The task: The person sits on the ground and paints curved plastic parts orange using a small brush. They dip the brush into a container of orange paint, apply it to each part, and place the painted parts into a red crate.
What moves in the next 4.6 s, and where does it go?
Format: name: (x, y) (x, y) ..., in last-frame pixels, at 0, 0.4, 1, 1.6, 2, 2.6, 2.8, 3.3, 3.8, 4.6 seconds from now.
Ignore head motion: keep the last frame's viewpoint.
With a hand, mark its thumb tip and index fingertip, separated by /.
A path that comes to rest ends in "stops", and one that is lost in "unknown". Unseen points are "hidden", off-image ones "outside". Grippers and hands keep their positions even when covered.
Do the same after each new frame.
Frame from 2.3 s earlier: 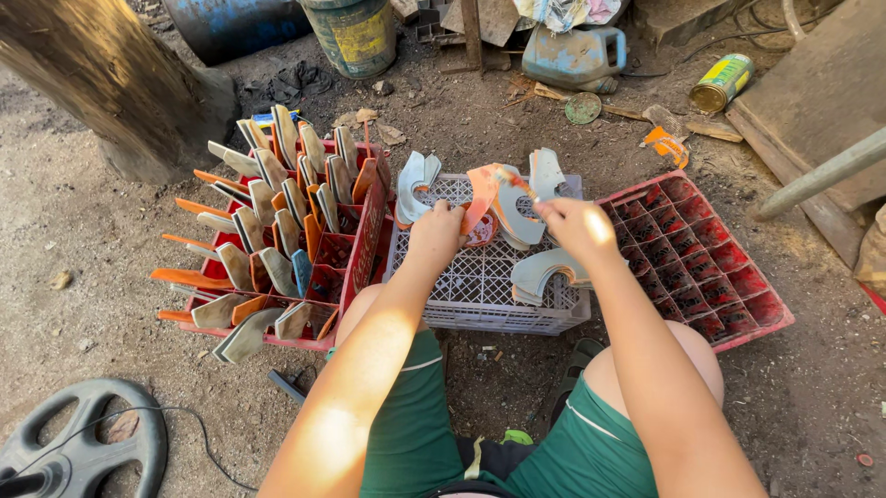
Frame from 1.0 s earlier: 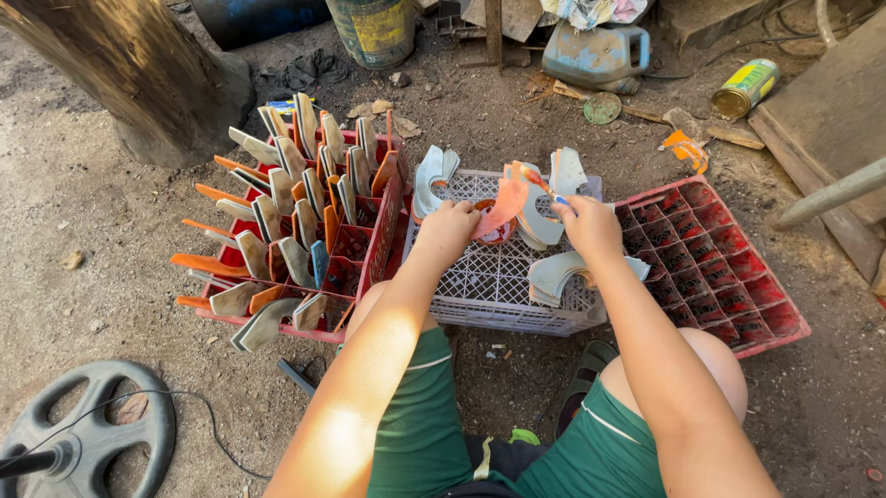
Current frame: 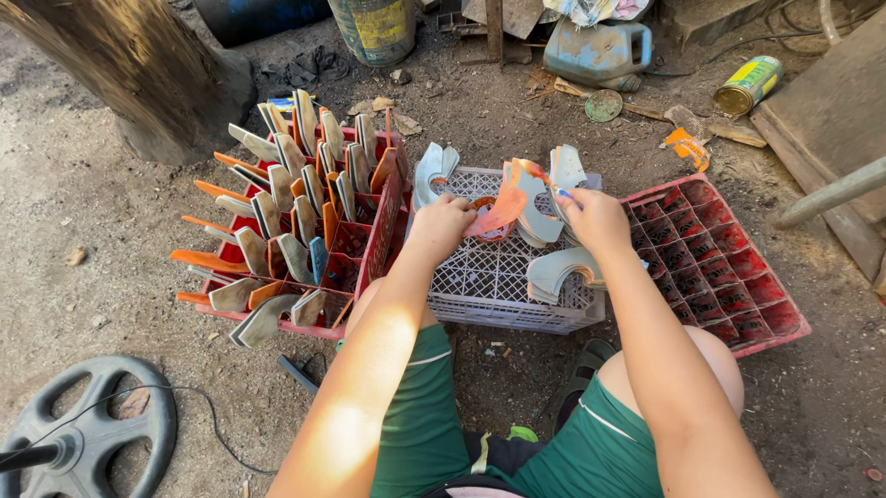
blue and white toothbrush: (556, 188) (533, 205) (508, 222) (540, 186) (533, 187) (532, 199) (515, 208) (530, 199) (532, 196) (518, 191)
orange curved plastic piece: (508, 203) (495, 200) (462, 200) (462, 200) (474, 198) (485, 204) (485, 202) (489, 197) (492, 197) (486, 192)
left hand: (462, 228)/(471, 219) (460, 237)/(467, 210) (451, 199)/(468, 195) (447, 201)/(469, 194) (460, 196)/(481, 192) (466, 193)/(495, 203) (467, 193)/(496, 204) (471, 195)/(493, 195) (478, 199)/(506, 204) (471, 198)/(494, 193)
right hand: (549, 207)/(554, 203) (547, 208)/(554, 201) (514, 231)/(521, 225) (543, 201)/(553, 202) (537, 204)/(544, 200) (531, 213)/(538, 206) (531, 214)/(535, 207) (524, 210)/(536, 208) (526, 208)/(537, 209) (535, 201)/(538, 205)

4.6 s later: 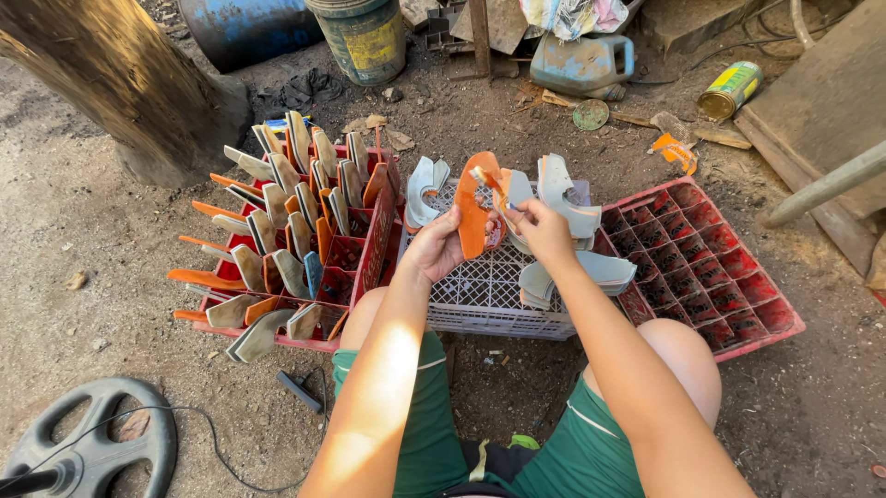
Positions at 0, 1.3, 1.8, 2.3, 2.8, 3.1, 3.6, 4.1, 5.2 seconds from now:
blue and white toothbrush: (503, 198) (535, 184) (565, 158) (532, 196) (535, 185) (513, 222) (515, 238) (526, 233) (535, 239)
orange curved plastic piece: (469, 201) (471, 196) (475, 193) (477, 199) (468, 201) (448, 196) (456, 215) (407, 215) (369, 209)
left hand: (454, 206)/(478, 201) (454, 203)/(483, 203) (452, 210)/(489, 207) (454, 205)/(490, 207) (450, 207)/(484, 209) (430, 211)/(458, 201) (440, 215)/(461, 209) (382, 219)/(395, 212) (341, 215)/(358, 204)
right hand: (519, 207)/(522, 211) (537, 196)/(547, 191) (567, 177)/(570, 178) (532, 206)/(541, 193) (537, 204)/(546, 199) (530, 234)/(531, 228) (512, 239)/(519, 230) (517, 225)/(535, 231) (352, 186)/(357, 178)

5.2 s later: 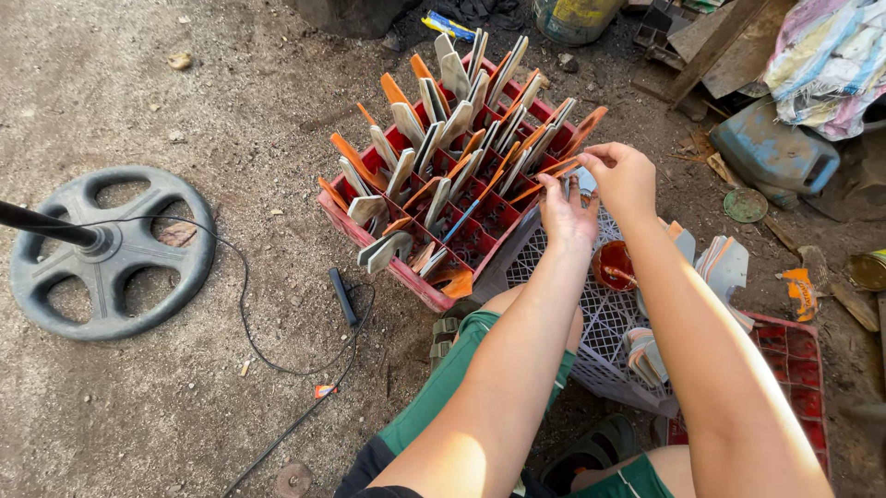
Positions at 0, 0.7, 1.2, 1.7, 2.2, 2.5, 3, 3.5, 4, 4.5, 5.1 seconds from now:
orange curved plastic piece: (548, 180) (538, 189) (546, 181) (538, 181) (531, 180) (525, 183) (554, 188) (561, 183) (565, 192) stops
bunch of grey curved plastic pieces: (645, 349) (645, 349) (645, 349) (645, 349) (645, 349) (645, 349) (645, 349) (645, 349) (645, 349) (645, 349) (670, 335)
left hand: (539, 175)/(552, 172) (597, 211)/(593, 211) (609, 224)/(602, 212) (631, 233)/(625, 217) (664, 329)/(662, 300) (659, 332)/(663, 307) (635, 343)/(642, 329) (633, 354)/(635, 340) (673, 292)/(681, 273) (688, 342)/(705, 321) (643, 342)/(634, 318)
right hand: (583, 159)/(588, 153) (552, 172)/(561, 164) (592, 169)/(598, 160) (717, 282)/(725, 279) (554, 172)/(557, 159) (531, 168)/(547, 155) (569, 179)/(581, 169) (592, 181)/(601, 177) (805, 334)/(814, 325) (721, 391)/(730, 356) (731, 376)/(739, 349)

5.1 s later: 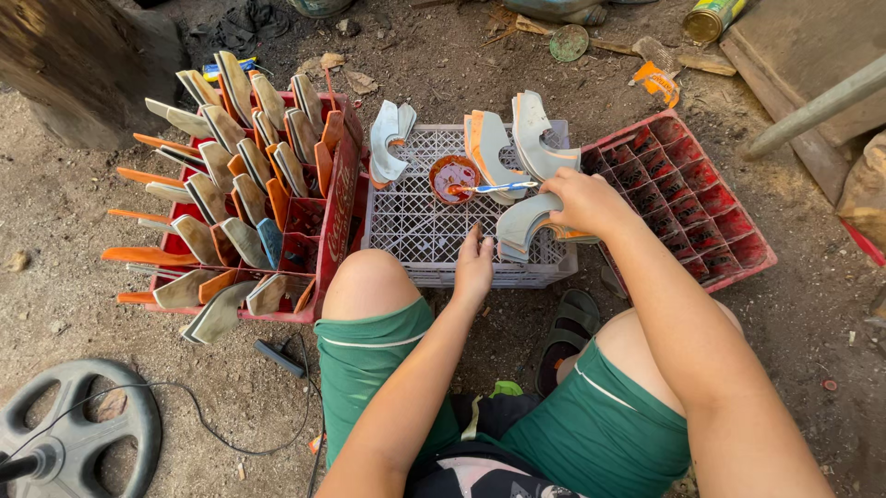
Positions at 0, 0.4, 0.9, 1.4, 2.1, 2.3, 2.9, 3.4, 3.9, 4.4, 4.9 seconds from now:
bunch of grey curved plastic pieces: (530, 212) (520, 211) (487, 238) (477, 257) (471, 266) (464, 241) (428, 216) (385, 218) (420, 201) (423, 183) (431, 152)
small pale pink curved plastic piece: hidden hidden hidden hidden hidden hidden hidden (354, 262) (392, 264) stops
left hand: (490, 239)/(477, 224) (486, 227)/(488, 213) (472, 334)/(468, 288) (425, 285)/(361, 243) (452, 191)/(419, 162) (456, 183)/(422, 169) (402, 174)/(380, 150) (325, 165)/(307, 139) (369, 154)/(349, 136) (386, 145)/(370, 128) (381, 131)/(403, 116)
right hand: (552, 220)/(546, 194) (540, 220)/(534, 191) (487, 266)/(473, 262) (461, 292)/(466, 289) (462, 292)/(464, 303) (456, 277)/(453, 280) (445, 233)/(429, 236) (411, 268)/(428, 246) (466, 247)/(445, 164) (427, 246)/(432, 173) (436, 204)/(448, 164)

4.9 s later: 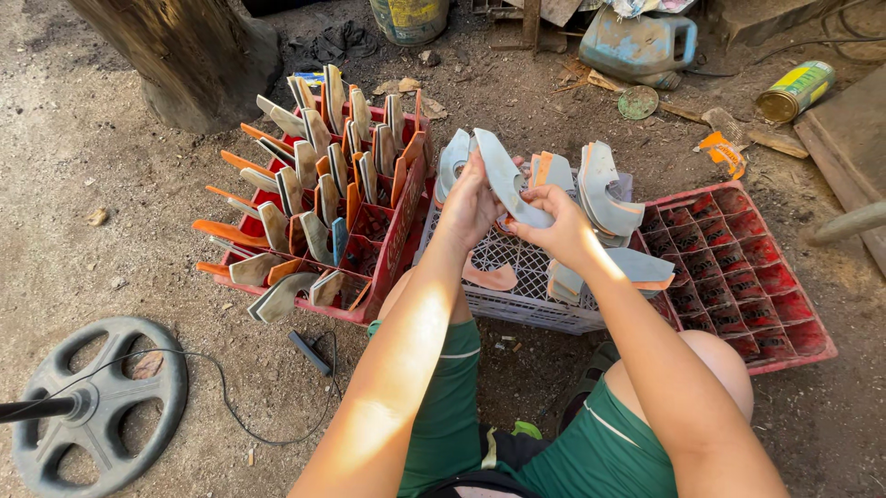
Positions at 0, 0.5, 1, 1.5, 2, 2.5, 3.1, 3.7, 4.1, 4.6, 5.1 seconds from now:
blue and white toothbrush: (556, 231) (556, 231) (556, 231) (556, 231) (556, 231) (556, 231) (556, 231) (556, 231) (541, 225) (538, 216) (552, 197)
bunch of grey curved plastic pieces: (504, 180) (503, 191) (510, 197) (514, 193) (545, 173) (530, 177) (568, 213) (531, 177) (512, 179) (512, 180) (509, 173)
left hand: (471, 154)/(491, 144) (464, 153)/(488, 143) (484, 160)/(500, 157) (510, 173)/(512, 151) (522, 186)/(512, 163) (529, 198)/(521, 169) (574, 247)/(557, 185) (509, 223)/(505, 203) (495, 222)/(491, 200) (492, 222)/(491, 200) (492, 213)/(492, 191)
right hand: (510, 228)/(525, 193) (518, 248)/(528, 208) (516, 253)/(524, 219) (512, 240)/(524, 227) (534, 210)/(527, 206) (520, 239)/(525, 213) (645, 157)/(612, 184) (591, 142)/(585, 147) (561, 237)/(559, 223) (556, 223)/(555, 218) (564, 229)/(563, 205)

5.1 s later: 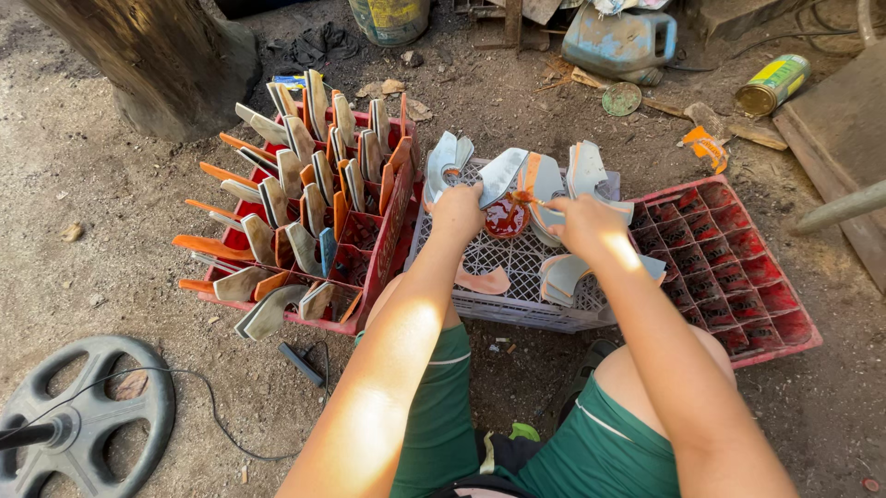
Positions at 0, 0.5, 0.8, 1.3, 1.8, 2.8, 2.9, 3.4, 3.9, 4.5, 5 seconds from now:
blue and white toothbrush: (540, 203) (527, 219) (544, 227) (551, 207) (547, 228) (540, 180) (539, 185) (527, 191) (536, 189) (528, 202) (568, 168)
bunch of grey curved plastic pieces: (496, 177) (480, 165) (484, 166) (472, 160) (481, 168) (497, 171) (496, 170) (498, 167) (505, 175) (505, 171) (506, 167)
left hand: (480, 218)/(480, 195) (472, 208)/(464, 182) (473, 210)/(467, 183) (469, 203)/(459, 181) (469, 210)/(463, 188) (469, 203)/(474, 192) stops
right hand: (552, 232)/(551, 207) (551, 227)/(541, 221) (568, 228)/(562, 227) (567, 218)/(564, 209) (566, 229)/(560, 229) (547, 206)/(543, 190) (546, 205)/(538, 190) (544, 211)/(535, 199) (548, 208)/(539, 193) (542, 220)/(531, 204) (578, 196)/(574, 178)

